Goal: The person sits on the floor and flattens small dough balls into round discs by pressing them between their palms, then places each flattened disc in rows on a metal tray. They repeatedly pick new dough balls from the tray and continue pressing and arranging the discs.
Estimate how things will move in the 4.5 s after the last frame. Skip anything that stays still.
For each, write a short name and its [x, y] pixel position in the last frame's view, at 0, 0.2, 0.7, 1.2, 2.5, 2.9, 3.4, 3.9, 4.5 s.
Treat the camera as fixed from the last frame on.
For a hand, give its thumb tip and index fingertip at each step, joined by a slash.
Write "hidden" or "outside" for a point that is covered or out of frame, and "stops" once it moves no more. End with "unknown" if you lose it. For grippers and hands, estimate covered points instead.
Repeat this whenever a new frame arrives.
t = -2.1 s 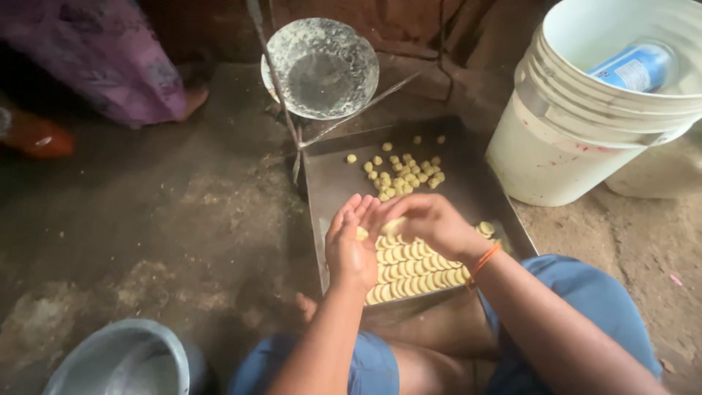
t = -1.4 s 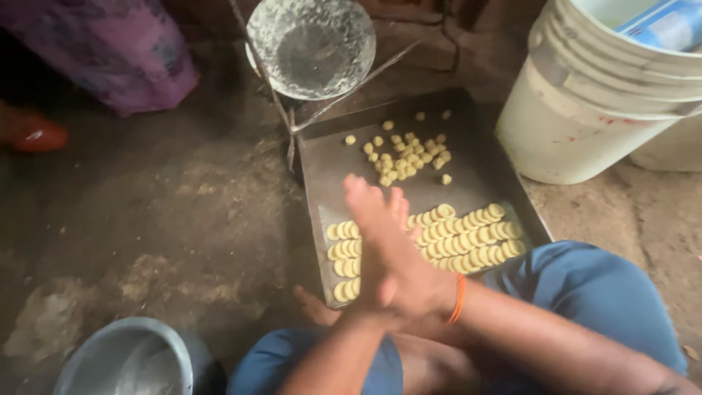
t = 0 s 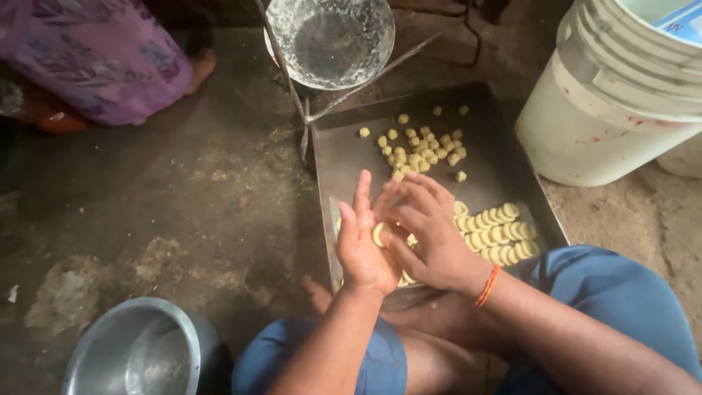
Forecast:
yellow dough piece: [381, 235] [380, 253] [404, 270] [429, 288] [465, 208] stops
left hand: [336, 208]/[376, 179] [343, 198]/[392, 189] [405, 229]/[449, 211] [398, 221]/[468, 210] [393, 207]/[405, 200] [363, 184]/[367, 175] [381, 222]/[400, 195] [395, 242]/[409, 208] [379, 236]/[419, 206]
right hand: [392, 237]/[388, 215] [391, 254]/[384, 233] [485, 311]/[420, 249] [493, 274]/[430, 230] [461, 195]/[461, 183] [408, 216]/[401, 204] [404, 245]/[382, 195] [418, 275]/[398, 194] [427, 232]/[417, 176]

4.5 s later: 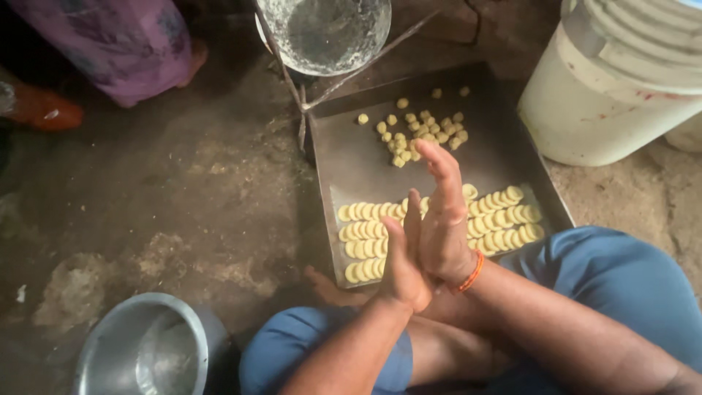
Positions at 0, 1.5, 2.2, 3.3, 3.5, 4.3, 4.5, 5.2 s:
yellow dough piece: hidden [443, 280] [415, 263] [475, 186] stops
left hand: [382, 223]/[421, 192] [400, 212]/[450, 204] [375, 207]/[450, 182] [406, 198]/[412, 192] [415, 201]/[420, 195] [348, 182]/[362, 177] [354, 179]/[366, 173] [388, 190]/[392, 186]
right hand: [432, 217]/[419, 160] [474, 263]/[420, 227] [449, 211]/[419, 198] [477, 164]/[481, 160] [459, 147]/[455, 134] [412, 182]/[406, 181] [407, 187]/[405, 185] [449, 147]/[451, 146]

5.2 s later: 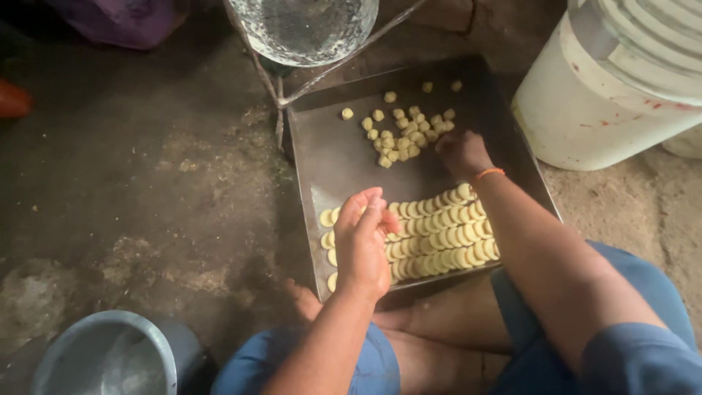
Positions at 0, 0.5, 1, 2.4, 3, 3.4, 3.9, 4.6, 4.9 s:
yellow dough piece: [362, 210] [363, 213] hidden hidden [369, 240] [421, 265] [433, 328] [381, 261] [470, 164]
left hand: [374, 199]/[379, 192] [360, 190]/[364, 171] [352, 234]/[360, 178] [394, 232]/[430, 208] [319, 201]/[365, 167] [385, 199]/[426, 202] [388, 241]/[429, 201] [341, 188]/[340, 163] [386, 189]/[369, 167]
right hand: [438, 143]/[440, 142] [478, 87]/[477, 84] [374, 252]/[357, 192] [441, 312]/[380, 214] [380, 247]/[370, 214] [424, 245]/[403, 228] outside/[446, 305] [382, 263]/[378, 245] [474, 168]/[469, 157]

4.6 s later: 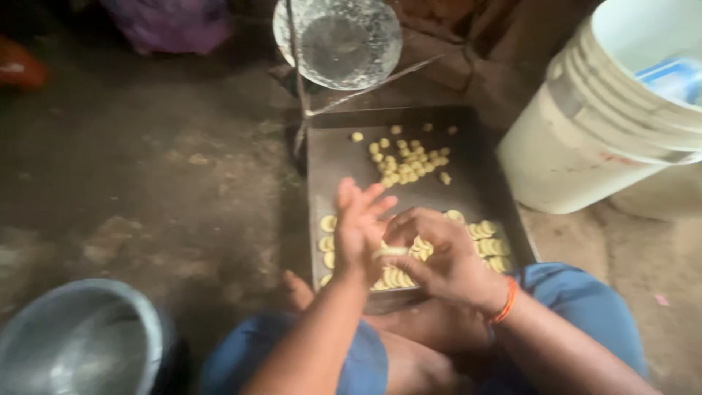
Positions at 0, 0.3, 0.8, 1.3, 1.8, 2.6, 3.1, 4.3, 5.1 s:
yellow dough piece: [392, 252] [458, 198] [465, 221] stops
yellow dough piece: [445, 178] [445, 178] [445, 178] hidden hidden hidden hidden [431, 304] [381, 265]
left hand: [356, 194]/[353, 176] [393, 201]/[377, 184] [402, 216]/[385, 195] [400, 212]/[384, 193] [352, 201]/[367, 184] [358, 235]/[374, 207] [355, 236]/[382, 219] [398, 232]/[449, 215] [354, 200]/[423, 187]
right hand: [394, 251]/[393, 236] [462, 202]/[458, 193] [465, 201]/[468, 203] [441, 192]/[446, 176] [376, 228]/[367, 211] [353, 279]/[357, 224] [354, 258]/[395, 226] [495, 287]/[439, 247] [406, 234]/[393, 228]

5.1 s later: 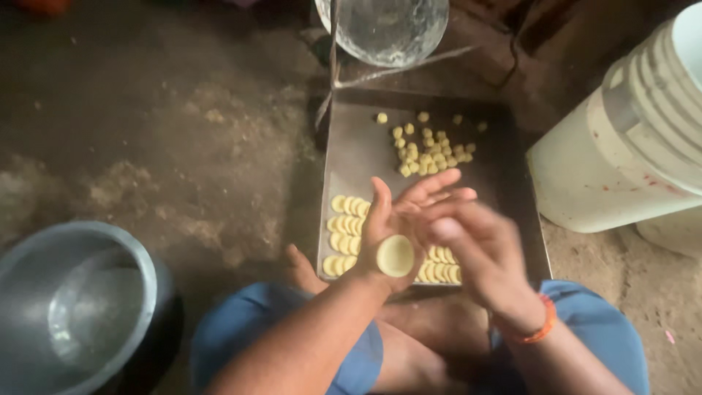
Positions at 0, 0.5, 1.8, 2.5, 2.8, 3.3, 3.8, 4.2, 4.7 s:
yellow dough piece: [395, 256] [487, 198] [489, 221] stops
left hand: [378, 184]/[453, 182] [438, 213]/[436, 203] [445, 234]/[438, 219] [470, 276]/[462, 254] [408, 206]/[400, 191] [382, 179]/[386, 182] [402, 217]/[414, 181] [405, 223]/[428, 192] [407, 231]/[442, 207]
right hand: [431, 229]/[417, 220] [483, 197]/[484, 189] [478, 168]/[475, 162] [462, 171]/[462, 159] [470, 148]/[469, 141] [429, 193]/[426, 184] [434, 227]/[434, 166] [431, 254]/[446, 172] [464, 295]/[461, 189]

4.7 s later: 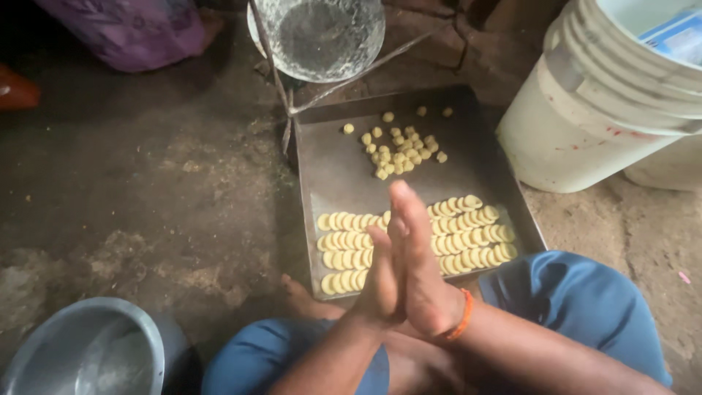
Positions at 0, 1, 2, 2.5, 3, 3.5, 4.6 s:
yellow dough piece: hidden [384, 240] [444, 332] [405, 285] [442, 178] [482, 199] [476, 204]
left hand: [380, 236]/[414, 202] [350, 208]/[390, 193] [397, 248]/[432, 203] [367, 214]/[458, 210] [367, 203]/[378, 192] [397, 215]/[400, 205] [352, 197]/[385, 173]
right hand: [435, 292]/[418, 185] [410, 220]/[391, 210] [453, 297]/[432, 270] [443, 233]/[422, 217] [450, 187]/[446, 182] [481, 187]/[477, 186] [371, 200]/[356, 170]

